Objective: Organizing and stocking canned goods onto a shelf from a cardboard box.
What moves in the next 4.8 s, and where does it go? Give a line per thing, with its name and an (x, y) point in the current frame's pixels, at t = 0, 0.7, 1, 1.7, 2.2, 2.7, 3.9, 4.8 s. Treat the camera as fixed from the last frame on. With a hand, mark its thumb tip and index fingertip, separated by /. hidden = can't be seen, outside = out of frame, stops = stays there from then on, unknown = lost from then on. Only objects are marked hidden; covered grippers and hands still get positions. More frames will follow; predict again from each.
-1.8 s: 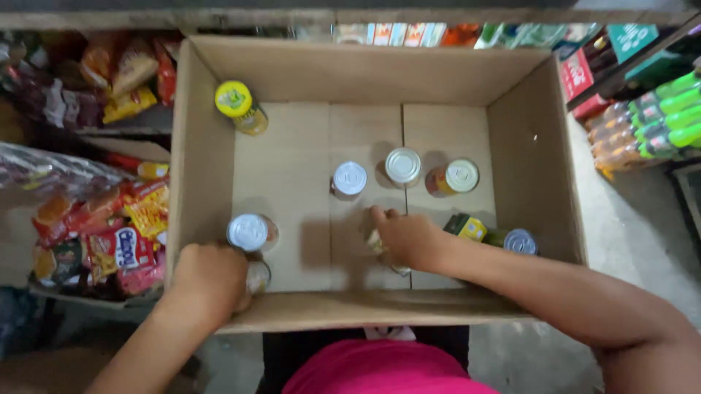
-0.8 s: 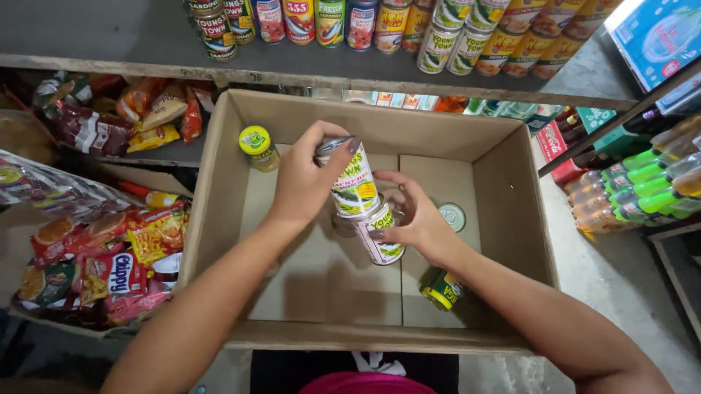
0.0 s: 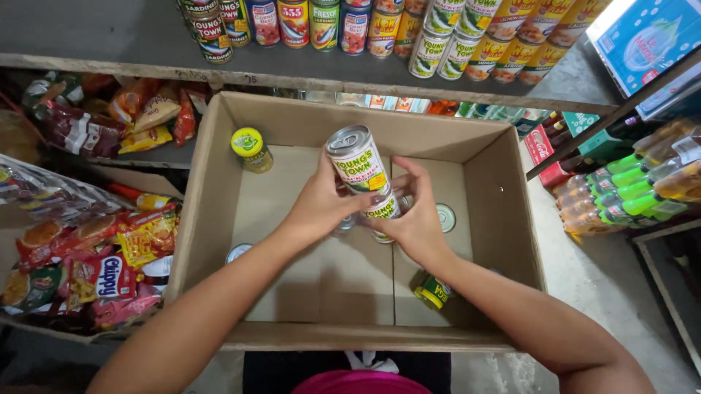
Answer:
white Young's Town can: (358, 161) (337, 154) (410, 38) outside outside (403, 5) stops
white Young's Town can: (382, 213) (364, 209) (396, 135) (437, 38) (430, 38) (389, 56) stops
green and yellow Mega sardines can: (252, 150) (252, 150) (252, 150) (252, 150) (252, 150) (252, 150) (271, 162) (348, 204)
left hand: (374, 197)/(353, 150) (370, 188)/(344, 140) (394, 132)/(373, 89) (420, 62)/(410, 36) (409, 79)/(391, 65) (392, 84)/(384, 43) (265, 162)/(275, 138) (348, 236)/(362, 185)
right hand: (367, 222)/(396, 161) (370, 220)/(378, 180) (387, 156)/(396, 122) (407, 83)/(425, 59) (398, 107)/(413, 95) (420, 116)/(425, 99) (395, 229)/(392, 201) (410, 237)/(414, 203)

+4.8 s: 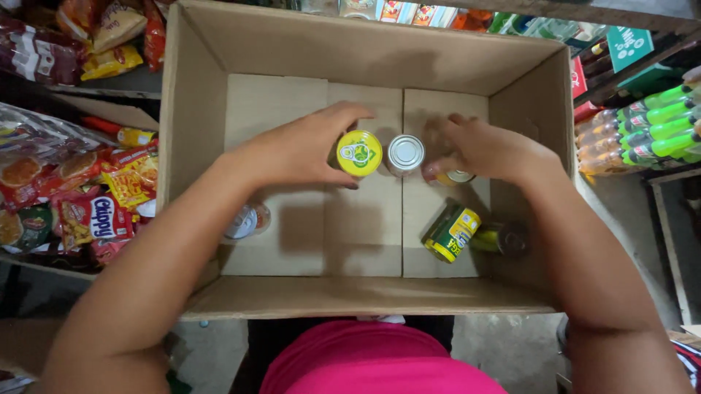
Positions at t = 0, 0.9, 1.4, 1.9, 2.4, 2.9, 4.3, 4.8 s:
green and yellow Mega sardines can: (357, 154) (348, 139) (332, 65) (337, 62) (357, 75) (338, 104) outside outside
red Young's Town sardines can: hidden (339, 178) (359, 148) (366, 145) (361, 159) (352, 190) outside outside
left hand: (355, 185)/(369, 119) (338, 181)/(346, 154) (335, 130)/(342, 103) (354, 111)/(353, 70) (359, 112)/outside (330, 122)/(374, 52) outside outside
right hand: (427, 177)/(431, 136) (354, 175)/(362, 141) (365, 161)/(372, 83) (369, 152)/(371, 101) (370, 166)/(372, 112) (367, 194)/(349, 134) outside outside

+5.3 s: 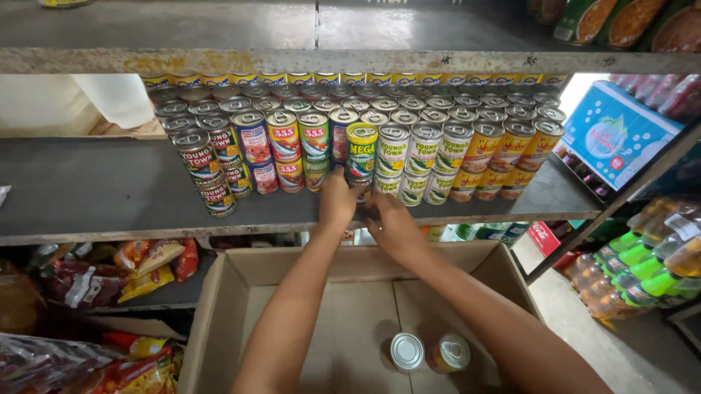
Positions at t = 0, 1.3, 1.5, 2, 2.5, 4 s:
red Young's Town sardines can: (359, 192) hidden hidden hidden hidden (349, 181)
orange Lucky 7 can: (405, 352) (410, 348) (393, 356) (372, 374) (370, 378) (385, 315)
red and yellow 555 sardines can: (449, 353) (436, 362) (425, 370) (397, 350) (393, 354) (386, 277)
left hand: (365, 185)/(349, 175) (414, 374)/(406, 330) (392, 374)/(392, 335) (382, 375)/(382, 331) (384, 383)/(384, 342) (392, 319)/(378, 277)
right hand: (368, 221)/(368, 205) (431, 379)/(439, 341) (434, 381)/(423, 344) (412, 346)/(410, 308) (399, 361)/(399, 315) (400, 284)/(389, 219)

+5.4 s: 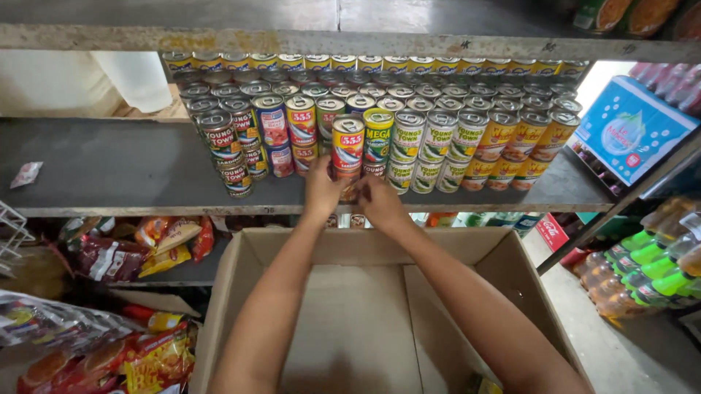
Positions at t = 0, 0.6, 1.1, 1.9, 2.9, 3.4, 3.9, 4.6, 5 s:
orange Lucky 7 can: (348, 186) (345, 183) (342, 179) hidden hidden hidden hidden hidden (338, 212)
green and yellow Mega sardines can: (485, 385) (485, 385) (485, 385) outside (392, 337) (398, 327) (392, 349) (380, 319) (405, 342)
tall gold can: outside outside outside outside outside outside (479, 362) (448, 295) (454, 303)
reddish can with silver pull-tab lid: outside outside outside (316, 375) (374, 358) (373, 359) (366, 360) (377, 386) (377, 386)
left hand: (348, 178)/(335, 158) (347, 175)/(338, 163) (343, 177)/(330, 161) (302, 374)/(312, 356) (386, 378)/(387, 329) (394, 362)/(385, 318) (382, 376)/(387, 331) (385, 344)/(379, 301) (415, 369)/(409, 324)
right hand: (363, 195)/(362, 187) (348, 196)/(353, 188) (368, 209)/(364, 188) outside/(452, 373) (405, 355)/(406, 312) (406, 344)/(413, 304) outside/(457, 346) (464, 312)/(473, 263) (468, 295)/(467, 259)

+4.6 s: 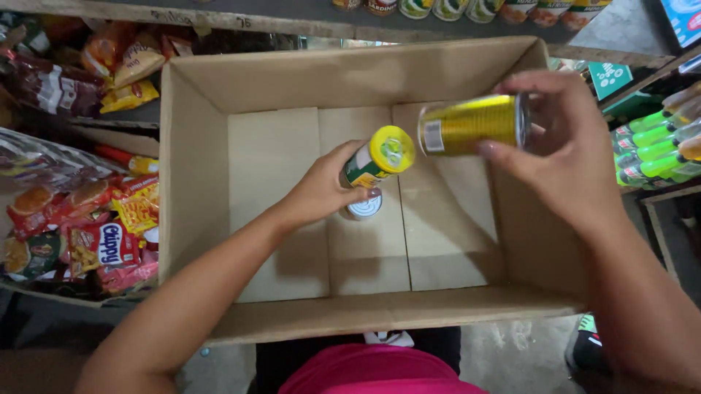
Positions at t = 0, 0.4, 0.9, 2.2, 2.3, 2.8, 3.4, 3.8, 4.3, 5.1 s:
green and yellow Mega sardines can: (377, 159) (412, 180) (421, 249) (443, 118) (471, 95) (462, 107) (454, 112) (408, 150) (377, 182) (312, 18)
tall gold can: (473, 125) (478, 137) (438, 184) (353, 94) (379, 139) (401, 172) (393, 173) (333, 69) (366, 113) outside
left hand: (376, 194)/(373, 150) (406, 218)/(405, 175) (423, 242)/(438, 184) (364, 126)/(347, 54) (384, 163)/(378, 97) (406, 197)/(411, 141) (405, 197)/(406, 139) (346, 102)/(310, 36) (374, 142)/(352, 71) outside
right hand: (477, 158)/(504, 97) (486, 139)/(496, 93) (466, 209)/(472, 145) (428, 157)/(436, 112) (453, 131)/(463, 82) (447, 142)/(464, 87) (437, 149)/(460, 91) (407, 187)/(419, 131) (379, 208)/(382, 158) (297, 34)/outside

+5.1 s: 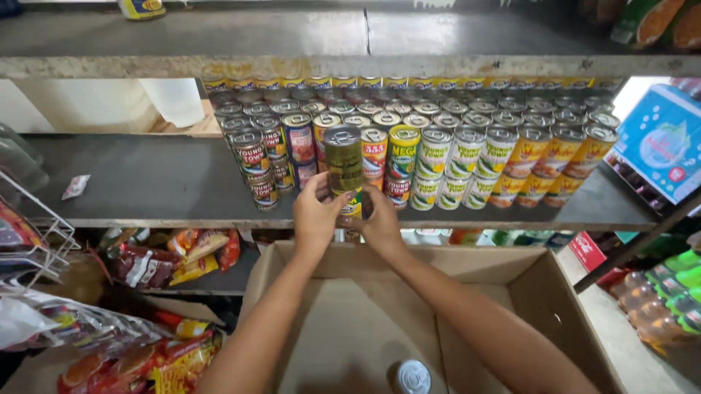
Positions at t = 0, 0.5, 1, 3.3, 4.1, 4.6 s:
tall gold can: (344, 159) (330, 164) (335, 161) (341, 170) stops
reddish can with silver pull-tab lid: (411, 378) (411, 378) (411, 378) (410, 341) (407, 353) (407, 353)
green Fresca tuna can: hidden hidden hidden outside (426, 299) (413, 269)
left hand: (351, 192)/(334, 173) (338, 192)/(324, 175) (343, 189)/(324, 172) (414, 375)/(417, 347) (423, 323)/(411, 264) (417, 309)/(403, 268)
right hand: (340, 220)/(351, 187) (338, 206)/(346, 186) (377, 273)/(374, 236) outside (422, 330)/(435, 296) (409, 308)/(418, 267)

